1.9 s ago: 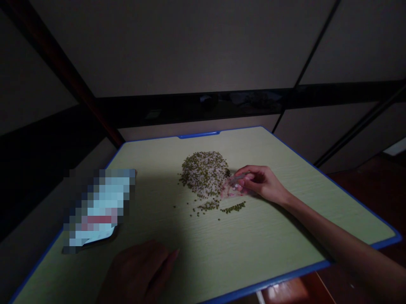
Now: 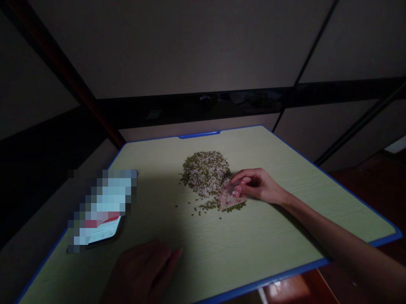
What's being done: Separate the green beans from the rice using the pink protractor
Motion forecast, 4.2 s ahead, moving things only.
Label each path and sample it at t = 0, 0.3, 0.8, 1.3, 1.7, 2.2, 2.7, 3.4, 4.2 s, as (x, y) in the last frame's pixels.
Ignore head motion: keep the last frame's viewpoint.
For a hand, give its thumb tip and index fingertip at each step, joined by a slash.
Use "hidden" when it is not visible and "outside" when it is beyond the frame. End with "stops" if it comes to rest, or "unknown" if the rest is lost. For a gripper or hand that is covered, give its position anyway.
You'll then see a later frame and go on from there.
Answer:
pink translucent protractor: (232, 197) (232, 193) (233, 191) (231, 188) (231, 192) (233, 192) (229, 193) (225, 198) (222, 207)
right hand: (235, 190)/(230, 185) (236, 186)/(233, 183) (236, 185)/(233, 180) (234, 183)/(231, 178) (237, 186)/(234, 181) (237, 186)/(234, 181) (233, 187)/(231, 183) (230, 191)/(227, 187) (226, 200)/(220, 198)

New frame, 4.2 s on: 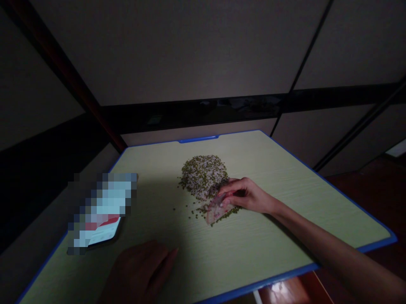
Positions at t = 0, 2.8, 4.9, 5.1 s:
pink translucent protractor: (218, 210) (229, 193) stops
right hand: (222, 203)/(217, 202) (232, 185)/(226, 182) stops

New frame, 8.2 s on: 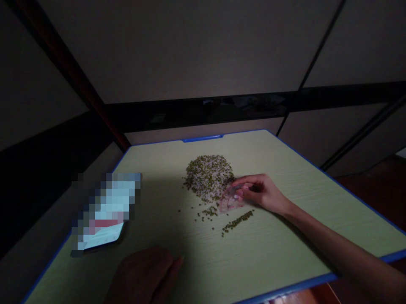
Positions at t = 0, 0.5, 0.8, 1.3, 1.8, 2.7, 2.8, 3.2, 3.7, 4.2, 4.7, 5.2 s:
left hand: (175, 262)/(175, 267) (176, 261)/(174, 270) (176, 260)/(174, 270) (176, 262)/(175, 271) (176, 261)/(174, 274) (175, 262)/(174, 275) (176, 262)/(173, 276) (175, 262)/(176, 269) (175, 263)/(176, 271) stops

